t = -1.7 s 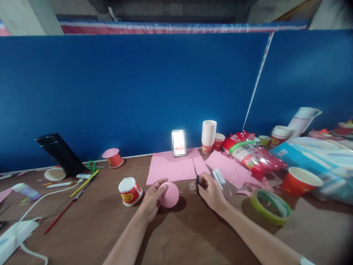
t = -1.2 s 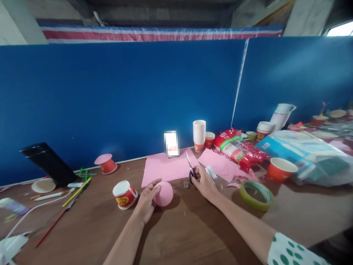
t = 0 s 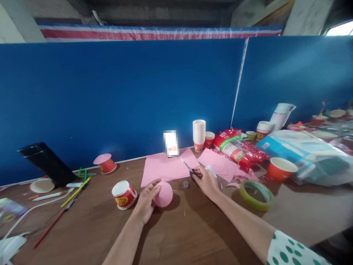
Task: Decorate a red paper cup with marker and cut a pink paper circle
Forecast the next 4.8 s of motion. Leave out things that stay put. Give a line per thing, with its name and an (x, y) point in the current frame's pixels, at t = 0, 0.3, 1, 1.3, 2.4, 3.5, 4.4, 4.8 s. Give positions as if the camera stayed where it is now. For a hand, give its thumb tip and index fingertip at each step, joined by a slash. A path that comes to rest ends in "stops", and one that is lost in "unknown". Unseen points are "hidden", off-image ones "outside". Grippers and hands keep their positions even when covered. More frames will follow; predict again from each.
pink paper circle: (163, 194) (163, 194) (163, 194) (163, 194) (165, 194) (167, 202) stops
white and blue glue stick: (212, 172) (212, 172) (212, 172) (212, 172) (212, 172) (211, 170) (167, 188) (169, 187)
left hand: (161, 186)/(160, 179) (161, 186)/(160, 179) (162, 186)/(161, 179) (161, 185)/(160, 179) (163, 186)/(161, 179) (168, 192)/(168, 183) (170, 191)/(173, 185) (171, 190)/(174, 183)
right hand: (194, 175)/(193, 170) (195, 174)/(192, 169) (197, 176)/(197, 174) (198, 174)/(196, 173) (183, 191)/(183, 190) (214, 172)/(214, 167) (175, 182)/(177, 184) (183, 179)/(183, 178)

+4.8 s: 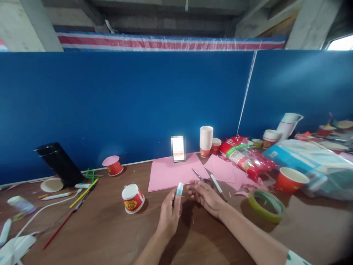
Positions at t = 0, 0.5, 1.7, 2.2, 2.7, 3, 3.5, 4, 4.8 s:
white and blue glue stick: (179, 193) (180, 193) (182, 193) (182, 194) (186, 195) (199, 181) (218, 177) (222, 182) (222, 182)
small clear glue cap: hidden (194, 187) (192, 186) (190, 189) (193, 188) (204, 173) hidden hidden hidden
left hand: (181, 195)/(183, 189) (181, 197)/(180, 188) (180, 196)/(179, 191) (181, 197)/(181, 192) (184, 199)/(183, 193) (178, 197)/(178, 190) (177, 197)/(178, 190) (161, 189)/(159, 181) (145, 191)/(119, 186)
right hand: (193, 185)/(192, 184) (194, 183)/(192, 185) (192, 185)/(190, 184) (190, 189)/(189, 187) (190, 190)/(188, 191) (200, 173)/(199, 175) (216, 174)/(219, 173) (203, 199)/(200, 197) (201, 206)/(198, 205)

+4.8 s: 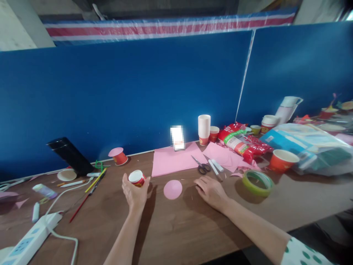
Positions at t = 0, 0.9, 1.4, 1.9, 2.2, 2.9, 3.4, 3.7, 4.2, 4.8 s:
pink paper circle: (173, 189) (173, 189) (170, 191) (185, 191) (185, 193) (191, 180) (190, 162) stops
upside-down red paper cup: (137, 180) (152, 181) (151, 181) (157, 183) (162, 185) (163, 185) (162, 185) (163, 185) (164, 185) (175, 181)
white and blue glue stick: (217, 166) (217, 166) (217, 166) (217, 166) (217, 166) (217, 166) (217, 166) (217, 166) (215, 162) (196, 171)
left hand: (148, 176)/(125, 172) (156, 181)/(141, 170) (155, 181)/(139, 171) (161, 184)/(147, 170) (167, 188)/(155, 171) (166, 188)/(156, 171) (166, 188)/(156, 171) (166, 187)/(157, 170) (168, 187)/(158, 170) (178, 187)/(166, 170)
right hand: (198, 186)/(195, 185) (195, 190)/(192, 188) (173, 198)/(170, 186) (189, 197)/(186, 180) (185, 201)/(182, 185) (191, 184)/(191, 177) (192, 163)/(192, 154) (215, 154)/(216, 148) (216, 161)/(215, 159) (195, 168)/(192, 168)

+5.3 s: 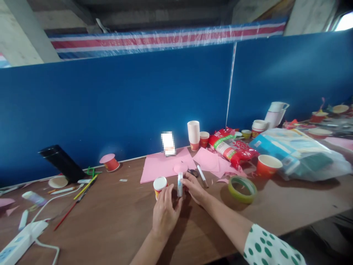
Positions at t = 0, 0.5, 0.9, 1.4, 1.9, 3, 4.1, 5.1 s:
white and blue glue stick: (180, 185) (180, 184) (180, 189) (180, 190) (182, 193) (179, 194) (151, 180) (161, 193)
left hand: (179, 196)/(174, 185) (180, 190)/(178, 192) (183, 191)/(179, 193) (182, 193)/(179, 192) (185, 195)/(182, 198) (182, 193)/(182, 189) (156, 183)/(153, 178) (163, 194)/(162, 188)
right hand: (180, 180)/(180, 179) (180, 180)/(182, 181) (181, 176)/(185, 181) (179, 180)/(183, 186) (185, 172)/(188, 180) (185, 185)/(180, 181) (184, 177)/(183, 175) (172, 198)/(171, 185)

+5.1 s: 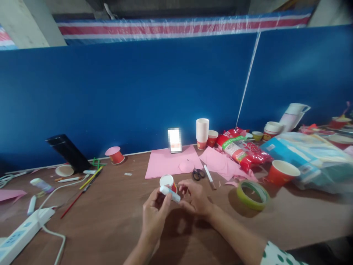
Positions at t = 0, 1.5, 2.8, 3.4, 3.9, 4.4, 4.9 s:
white and blue glue stick: (170, 194) (174, 188) (175, 189) (181, 193) (187, 183) stops
left hand: (170, 193)/(169, 187) (176, 187)/(173, 188) (176, 189)/(177, 190) (179, 189)/(181, 189) (169, 193)/(158, 181) (175, 189)/(167, 178) (176, 191)/(169, 177)
right hand: (179, 199)/(178, 185) (179, 194)/(177, 191) (180, 196)/(175, 193) (179, 199)/(180, 187) (186, 185)/(186, 180) stops

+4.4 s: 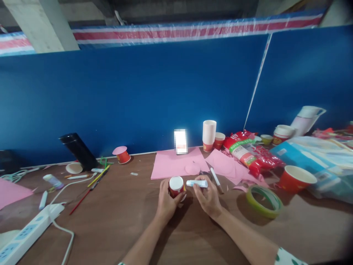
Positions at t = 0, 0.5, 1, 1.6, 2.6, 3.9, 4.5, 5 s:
left hand: (182, 191)/(174, 179) (183, 194)/(176, 178) (184, 193)/(177, 179) (183, 193)/(177, 179) (182, 196)/(177, 180) (179, 197)/(177, 180) stops

